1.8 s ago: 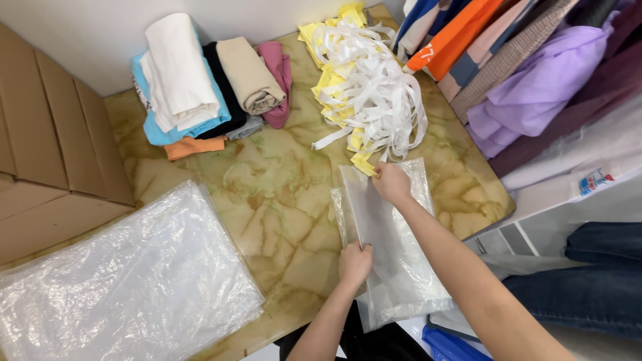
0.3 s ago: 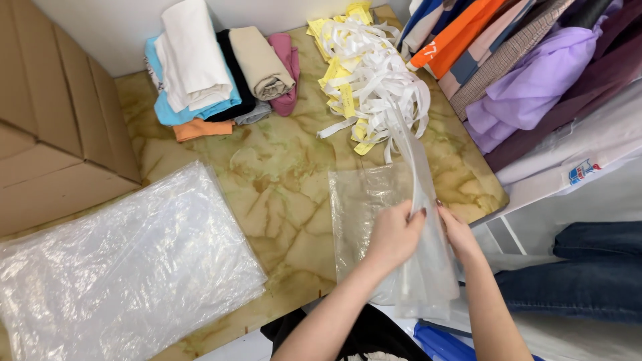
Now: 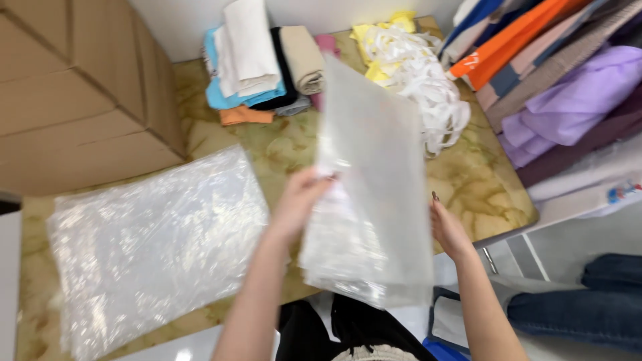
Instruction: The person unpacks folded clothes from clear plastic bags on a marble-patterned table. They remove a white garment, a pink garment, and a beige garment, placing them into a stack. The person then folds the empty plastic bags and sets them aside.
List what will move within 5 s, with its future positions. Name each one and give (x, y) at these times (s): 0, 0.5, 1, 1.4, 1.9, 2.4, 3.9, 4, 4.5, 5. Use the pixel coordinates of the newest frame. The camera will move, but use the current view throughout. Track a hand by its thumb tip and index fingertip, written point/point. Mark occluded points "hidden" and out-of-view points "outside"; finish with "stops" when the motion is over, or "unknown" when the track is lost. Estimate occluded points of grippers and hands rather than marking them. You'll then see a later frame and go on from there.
clear plastic bag: (371, 201) (255, 233) (262, 233) (235, 238) (171, 245) (160, 247) hidden hidden hidden hidden
frosted clear plastic bag: (366, 191) (205, 245) (206, 246) (175, 249) (107, 260) (101, 260) (120, 248) (120, 248) (114, 251) (115, 251)
left hand: (338, 182)/(334, 173) (173, 249)/(174, 248) (174, 257)/(176, 264) (132, 269)/(139, 274) (58, 286)/(66, 297) (52, 292)/(56, 302) (150, 272)/(133, 283) (152, 274)/(134, 284) (146, 281)/(142, 283) (142, 278)/(140, 285)
right hand: (428, 197)/(419, 202) (331, 217)/(347, 200) (332, 217)/(350, 202) (330, 209)/(332, 207) (245, 217)/(253, 213) (240, 222)/(257, 211) (146, 250)/(151, 257) (139, 254)/(145, 261) (125, 258)/(133, 259) (141, 260)/(138, 259)

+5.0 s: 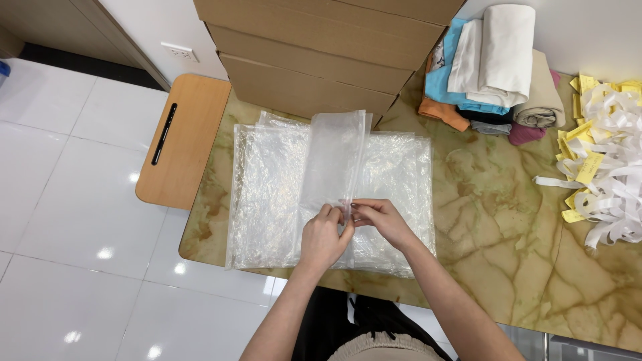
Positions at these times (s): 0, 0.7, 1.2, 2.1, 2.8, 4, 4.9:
stack of clear plastic bags: (331, 199) (331, 199) (331, 199) (331, 199) (331, 199) (341, 199) (291, 191)
left hand: (350, 223)/(342, 227) (348, 222)/(337, 226) (340, 220)/(331, 227) (256, 202)/(262, 209) (253, 214)/(228, 205) (291, 220)/(274, 199) (263, 208)/(239, 199)
right hand: (355, 206)/(344, 203) (347, 208)/(338, 203) (343, 210)/(335, 205) (407, 191)/(403, 187) (420, 214)/(445, 209) (416, 209)/(420, 206) (311, 197)/(319, 170)

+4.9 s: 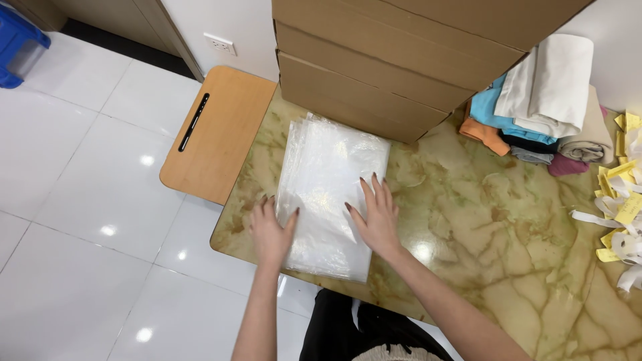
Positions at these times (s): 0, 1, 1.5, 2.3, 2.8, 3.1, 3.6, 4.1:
stack of clear plastic bags: (331, 199) (354, 212) (529, 300) outside outside outside stops
left hand: (298, 211)/(274, 199) (327, 233)/(299, 214) (490, 313)/(471, 297) outside/(622, 325) outside/(636, 304) (562, 289)/(560, 261) (533, 280)/(524, 251) (480, 274)/(480, 246)
right hand: (350, 206)/(360, 180) (389, 235)/(403, 221) (569, 334)/(571, 318) outside (631, 353)/outside (640, 347)/outside (641, 337)/outside (527, 291)/(553, 277)

